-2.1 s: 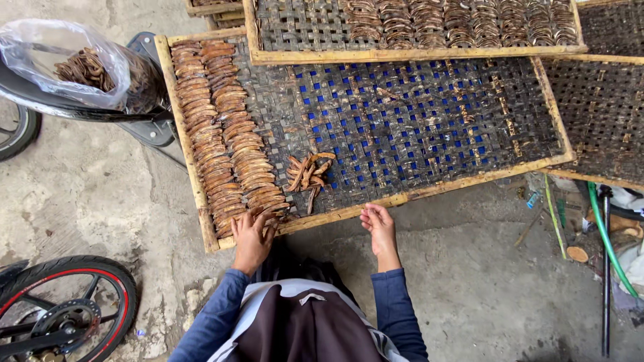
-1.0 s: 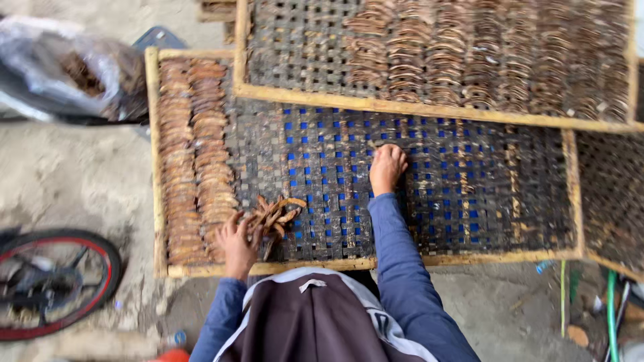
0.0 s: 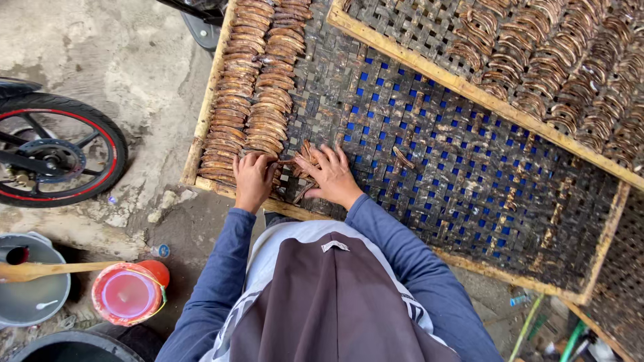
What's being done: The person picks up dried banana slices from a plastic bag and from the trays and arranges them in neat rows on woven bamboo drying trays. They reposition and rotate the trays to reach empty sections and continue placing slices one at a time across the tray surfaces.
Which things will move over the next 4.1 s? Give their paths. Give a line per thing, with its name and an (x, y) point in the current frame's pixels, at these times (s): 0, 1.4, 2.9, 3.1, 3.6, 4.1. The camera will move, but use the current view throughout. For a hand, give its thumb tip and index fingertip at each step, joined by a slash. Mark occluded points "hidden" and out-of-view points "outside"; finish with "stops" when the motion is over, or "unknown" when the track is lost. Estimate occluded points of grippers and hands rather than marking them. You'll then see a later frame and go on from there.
small pile of dried banana slices: (306, 164) (401, 164) stops
dried banana slice: hidden (296, 195) (303, 209) stops
dried banana slice: hidden hidden (316, 183) (302, 181) (310, 193) (307, 194)
left hand: (275, 164)/(274, 158) (289, 183)/(291, 172) (299, 171)/(304, 167) (301, 179)/(305, 165) (307, 201)/(312, 184) (298, 195)/(304, 186)
right hand: (306, 197)/(297, 159) (310, 203)/(310, 190) (329, 195)/(330, 192) (307, 196)/(303, 191) (321, 192)/(324, 188) (318, 197)/(321, 192)

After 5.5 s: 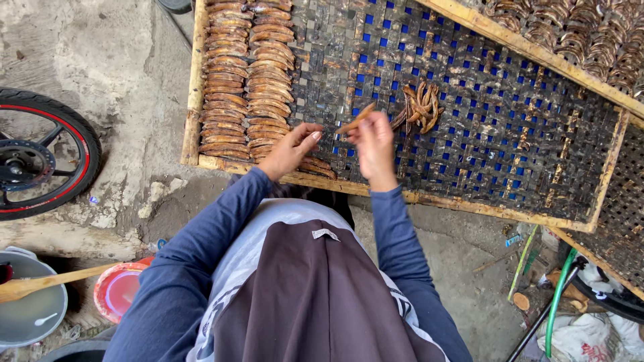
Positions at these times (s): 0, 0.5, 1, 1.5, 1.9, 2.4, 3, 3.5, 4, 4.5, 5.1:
dried banana slice: (356, 119) (322, 153) (317, 156) stops
dried banana slice: hidden (396, 123) (396, 123) (401, 126) (317, 122) (318, 149) stops
dried banana slice: hidden hidden hidden hidden hidden hidden hidden (417, 122) (316, 134) (323, 137) (315, 135)
left hand: (316, 139)/(319, 132) (311, 153)/(309, 147) (304, 157)/(303, 150) (309, 144)/(309, 138) (322, 134)/(321, 132) (311, 149)/(315, 145) (303, 145)/(310, 138) (329, 144)/(328, 143) (303, 132)/(303, 127) (310, 137)/(310, 129) (298, 140)/(299, 131)
right hand: (361, 119)/(361, 119) (334, 151)/(334, 149) (360, 153)/(358, 150) (398, 132)/(408, 131) (329, 145)/(331, 137) (328, 155)/(330, 150) (411, 116)/(419, 106) (424, 124)/(423, 117) (332, 143)/(328, 138) (339, 149)/(336, 145) (329, 148)/(329, 143)

